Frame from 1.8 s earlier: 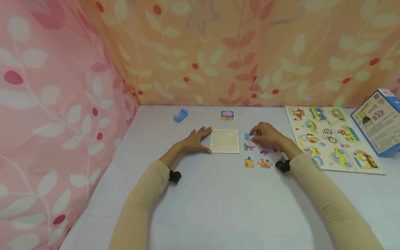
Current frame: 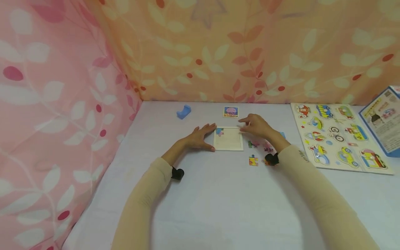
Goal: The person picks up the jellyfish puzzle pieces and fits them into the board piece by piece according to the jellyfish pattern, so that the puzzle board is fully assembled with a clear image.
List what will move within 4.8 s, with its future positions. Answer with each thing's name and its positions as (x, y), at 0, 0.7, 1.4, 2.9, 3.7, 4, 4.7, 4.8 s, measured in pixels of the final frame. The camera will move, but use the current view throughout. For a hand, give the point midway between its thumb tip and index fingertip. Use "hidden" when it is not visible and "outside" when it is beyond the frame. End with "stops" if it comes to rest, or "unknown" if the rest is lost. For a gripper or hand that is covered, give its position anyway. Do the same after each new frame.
pink jellyfish head puzzle piece: hidden (265, 134) (265, 134) (227, 132) stops
right hand: (240, 126) (270, 135) (269, 136) (230, 131) (226, 132) (231, 129) (285, 135) (284, 135)

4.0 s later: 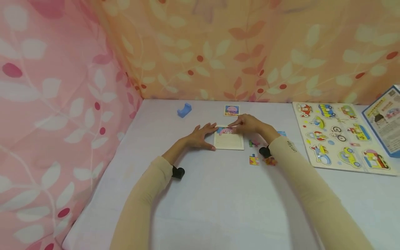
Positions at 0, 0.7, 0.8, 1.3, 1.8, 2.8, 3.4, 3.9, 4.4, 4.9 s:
light blue corner puzzle piece: (282, 134) (282, 135) (282, 135) (281, 133) (246, 128) (237, 131) stops
right hand: (232, 128) (286, 134) (285, 134) (284, 134) (250, 128) (235, 131) (234, 131) (235, 132) (235, 132) (248, 132)

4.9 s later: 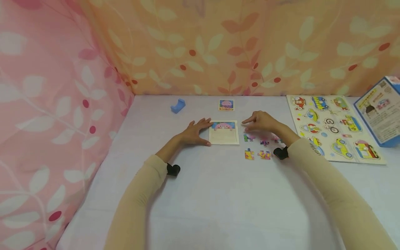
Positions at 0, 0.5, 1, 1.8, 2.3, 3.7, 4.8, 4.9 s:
green and pink edge puzzle piece: (249, 138) (249, 138) (248, 139) (231, 133) (217, 130) stops
right hand: (243, 127) (252, 139) (252, 139) (234, 134) (218, 132) (215, 131) (254, 146) (253, 149)

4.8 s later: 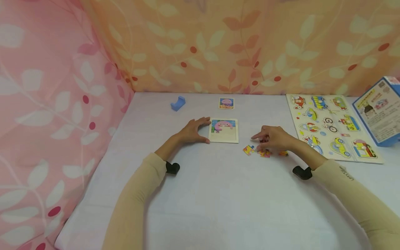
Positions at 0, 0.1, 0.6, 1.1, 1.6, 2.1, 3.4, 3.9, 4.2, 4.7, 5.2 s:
pink and purple tentacle puzzle piece: hidden hidden (264, 139) (263, 139) (232, 128) (223, 129) stops
right hand: (254, 144) (253, 147) (265, 140) (263, 140) (234, 130) (224, 130) (223, 130) (226, 126) (258, 124) (283, 139) (280, 138)

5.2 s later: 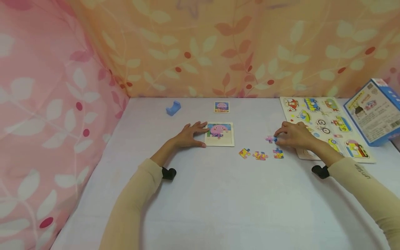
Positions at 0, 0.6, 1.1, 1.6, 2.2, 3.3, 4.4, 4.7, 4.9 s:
dark blue and pink edge puzzle piece: (272, 140) (230, 133) stops
yellow corner puzzle piece: (244, 153) (244, 153) (244, 153) (244, 153) (244, 153) (245, 153) (221, 141) (212, 140) (211, 140)
right hand: (275, 141) (235, 134) (229, 135) (227, 134) (226, 134) (246, 152) (224, 140) (215, 140) (213, 139)

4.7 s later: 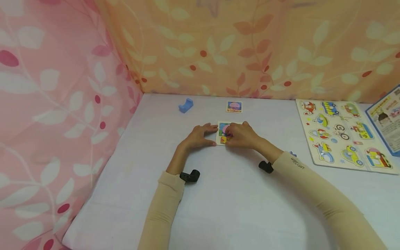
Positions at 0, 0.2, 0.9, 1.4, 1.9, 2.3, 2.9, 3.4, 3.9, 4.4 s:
orange and pink edge puzzle piece: (272, 158) (272, 158) (272, 158) (272, 158) (272, 158) (274, 158) (272, 156) (239, 140) (230, 140) (231, 139)
right hand: (227, 140) (225, 139) (222, 139) (221, 139) (258, 141) (278, 159) (275, 157) (243, 140) (234, 140) (230, 140)

